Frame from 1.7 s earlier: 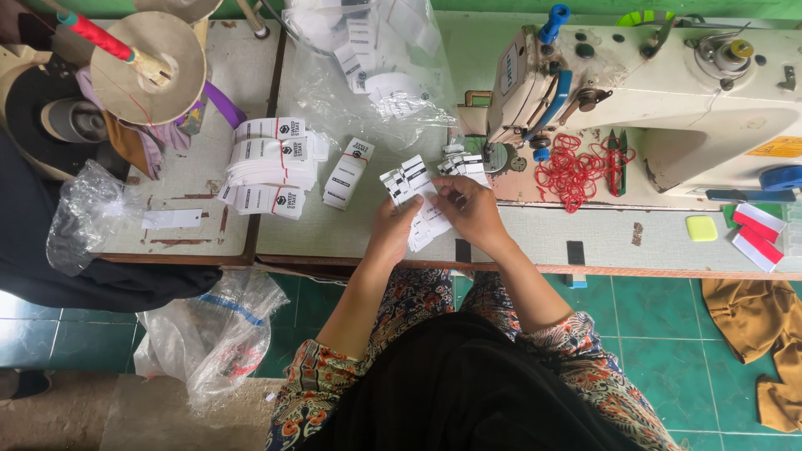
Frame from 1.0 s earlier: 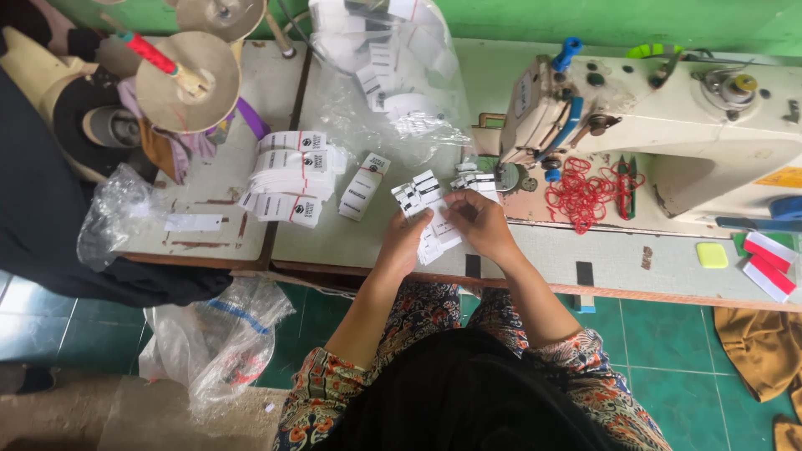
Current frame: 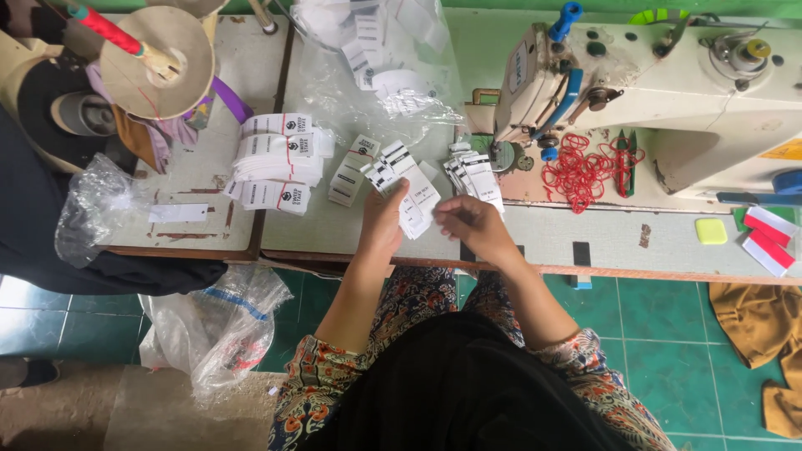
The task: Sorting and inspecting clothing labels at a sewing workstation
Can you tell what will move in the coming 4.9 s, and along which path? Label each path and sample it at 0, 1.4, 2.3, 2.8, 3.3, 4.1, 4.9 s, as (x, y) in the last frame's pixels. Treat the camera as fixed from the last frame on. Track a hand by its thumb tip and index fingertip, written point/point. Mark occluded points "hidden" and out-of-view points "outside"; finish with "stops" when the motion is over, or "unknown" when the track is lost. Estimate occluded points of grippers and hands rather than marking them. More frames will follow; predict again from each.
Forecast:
stack of white printed clothing labels: (403, 188) (416, 195) (428, 202) (430, 203) (438, 220) (429, 208) (427, 205)
white label with black stripe: hidden hidden hidden hidden hidden (470, 181) (450, 189)
left hand: (411, 178)/(408, 176) (423, 184)/(420, 180) (430, 195)/(434, 186) (445, 198)/(444, 196) (453, 216)/(454, 209) (450, 210)/(443, 207) (455, 205)/(445, 204)
right hand: (443, 221)/(439, 212) (466, 211)/(462, 209) (435, 196)/(438, 194) (483, 185)/(490, 173) (448, 201)/(448, 178) (488, 157)/(484, 152) (454, 178)/(454, 183)

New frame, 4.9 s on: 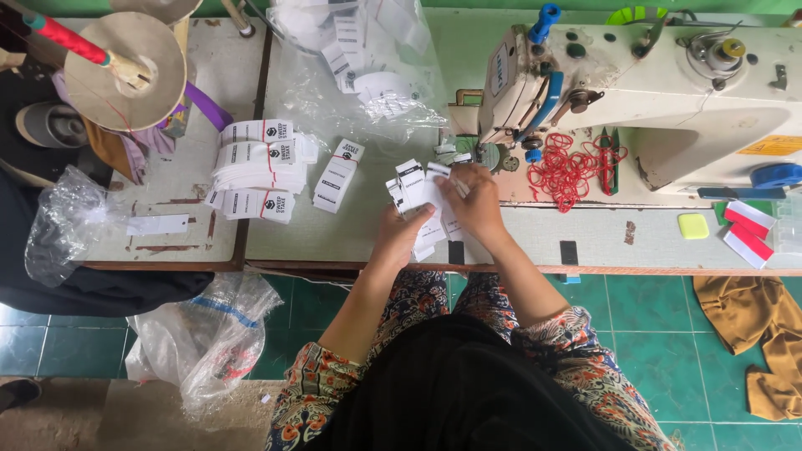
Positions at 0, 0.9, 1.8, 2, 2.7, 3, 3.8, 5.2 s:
stack of white printed clothing labels: (415, 207) (389, 208) (391, 210) (390, 210) (399, 209) (408, 208) (414, 218) (414, 208)
left hand: (442, 206)/(433, 205) (409, 202)/(401, 195) (409, 203)/(404, 196) (409, 204)/(403, 198) (419, 205)/(414, 196) (430, 208)/(425, 195) (436, 215)/(433, 205) (434, 213)/(429, 203)
right hand: (441, 179)/(442, 184) (472, 162)/(476, 168) (445, 227)/(464, 213) (443, 225)/(462, 214) (464, 186)/(483, 169) (421, 193)/(427, 179) (427, 187)/(435, 171) (467, 166)/(472, 153)

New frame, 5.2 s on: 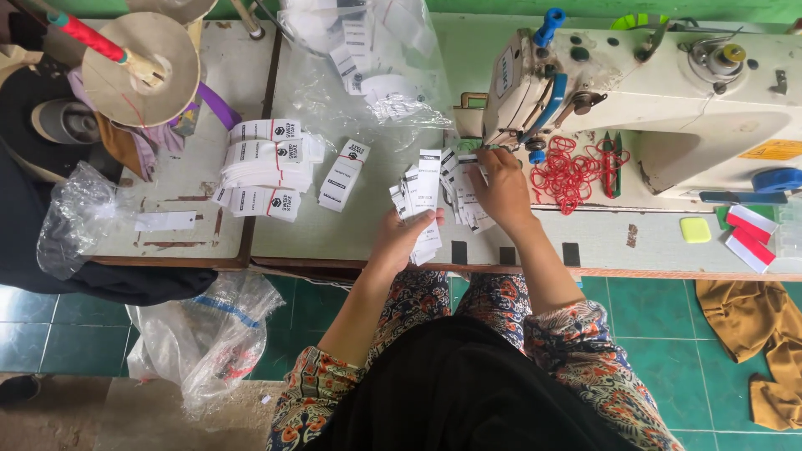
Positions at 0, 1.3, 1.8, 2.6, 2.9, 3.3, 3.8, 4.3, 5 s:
stack of white printed clothing labels: (419, 209) (365, 201) (408, 219) (405, 218) (404, 216) (407, 218) (414, 215) (420, 221) (411, 221)
loose pile of white clothing labels: (464, 192) (451, 176) (452, 172) (459, 169) (464, 167) (453, 174) (452, 183) stops
left hand: (438, 213)/(433, 204) (389, 193)/(380, 185) (425, 212)/(425, 213) (417, 201)/(419, 205) (413, 202)/(416, 202) (418, 202)/(417, 199) (425, 202)/(426, 208) (433, 204)/(434, 208) (426, 207)/(426, 209)
right hand: (471, 168)/(477, 156) (445, 202)/(457, 195) (439, 200)/(452, 188) (434, 197)/(446, 180) (435, 192)/(443, 185) (442, 211)/(476, 161) (427, 193)/(429, 171) (428, 199)/(444, 180) (465, 170)/(470, 167)

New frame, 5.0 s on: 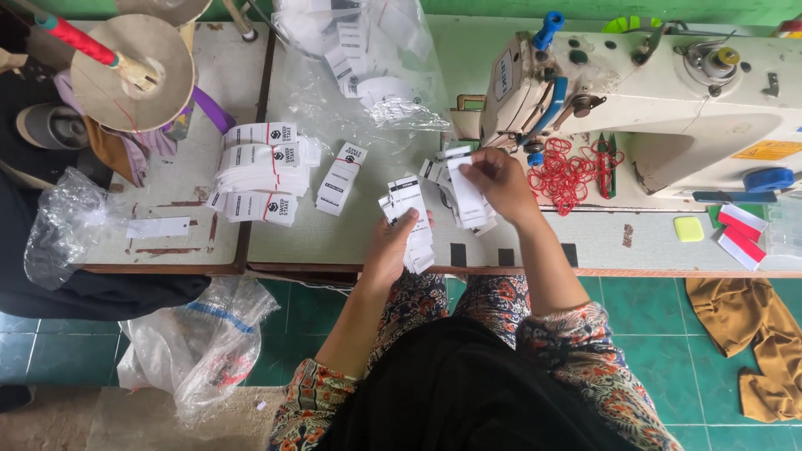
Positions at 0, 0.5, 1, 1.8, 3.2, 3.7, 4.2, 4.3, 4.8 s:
white label with black stripe: (464, 184) (414, 209) hidden hidden hidden hidden hidden hidden hidden
left hand: (424, 208)/(424, 210) (414, 201)/(416, 203) (406, 196)/(408, 192) (422, 214)/(409, 203) (410, 206)/(405, 193) (407, 202)/(402, 190) (416, 214)/(405, 192) (412, 214)/(400, 192) (408, 212)/(397, 193)
right hand: (462, 171)/(467, 167) (418, 200)/(421, 185) (420, 220)/(410, 203) (485, 205)/(473, 189) (466, 183)/(468, 170) (420, 230)/(412, 206) (471, 189)/(459, 188) (486, 195)/(473, 192) (488, 163)/(476, 153)

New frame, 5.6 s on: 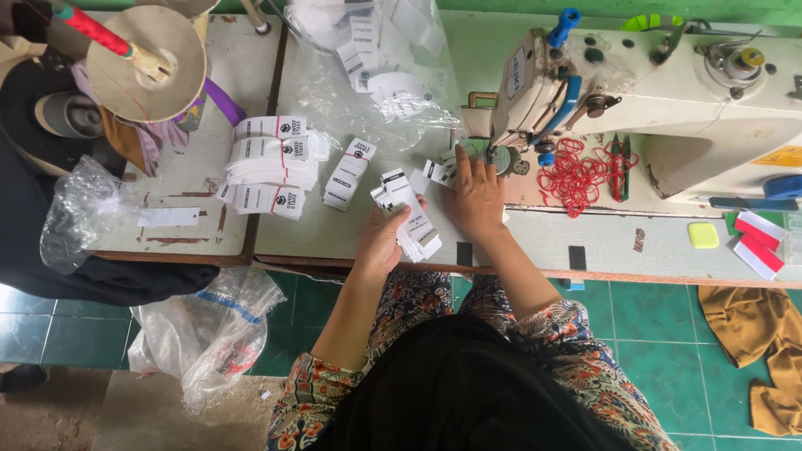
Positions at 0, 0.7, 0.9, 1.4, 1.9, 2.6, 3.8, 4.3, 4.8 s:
stack of white printed clothing labels: (406, 214) (417, 211) (412, 208) (422, 215) (426, 214) (429, 220) (428, 221) (425, 219) (421, 220)
loose pile of white clothing labels: (454, 179) (475, 175) stops
white label with black stripe: hidden hidden hidden hidden hidden (447, 208) (457, 190) (440, 207) hidden
left hand: (414, 206)/(408, 191) (423, 204)/(417, 196) (424, 198)/(416, 188) (426, 200)/(419, 190) (436, 207)/(424, 198) (440, 209)/(431, 206) (436, 214)/(424, 212) (442, 208)/(429, 208) (440, 206)/(426, 206)
right hand: (447, 191)/(461, 147) (442, 195)/(441, 182) (439, 236)/(435, 208) (447, 212)/(435, 207) (440, 205)/(442, 181) (448, 179)/(445, 174) (469, 165)/(464, 162) (462, 173)/(465, 169) (479, 187)/(482, 174)

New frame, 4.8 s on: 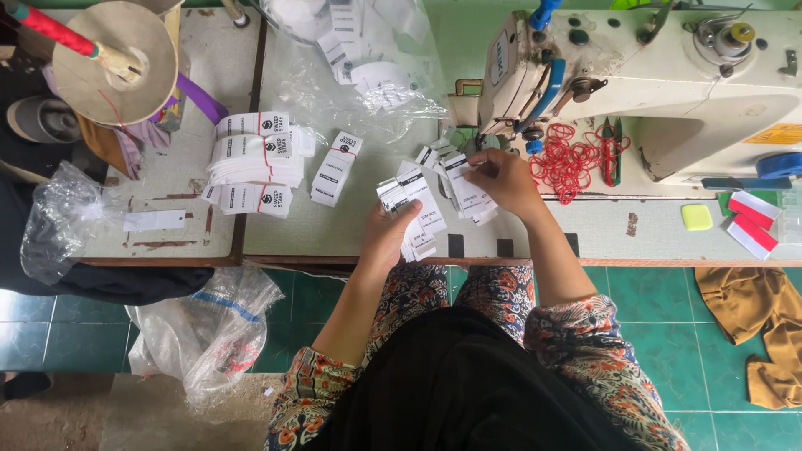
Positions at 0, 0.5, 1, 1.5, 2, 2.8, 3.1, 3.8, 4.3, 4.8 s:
stack of white printed clothing labels: (411, 214) (410, 219) (416, 222) (410, 216) (411, 216) (397, 209) (395, 200) (398, 199) (392, 197) (407, 197)
white label with black stripe: (464, 182) (428, 203) (431, 204) (441, 196) (426, 201) hidden hidden hidden hidden hidden
left hand: (429, 199)/(415, 200) (425, 198)/(420, 197) (419, 200)/(417, 196) (417, 196)/(414, 197) (420, 191)/(417, 193) (380, 180)/(393, 174) (389, 185)/(402, 178) (403, 187)/(416, 180) (400, 183)/(408, 179) (407, 185)/(421, 180)
right hand: (469, 178)/(471, 164) (431, 201)/(433, 184) (431, 201)/(435, 185) (443, 191)/(445, 180) (430, 198)/(431, 176) (416, 227)/(418, 190) (410, 239)/(411, 201) (431, 216)/(423, 204) (448, 199)/(436, 196) (486, 198)/(470, 185)

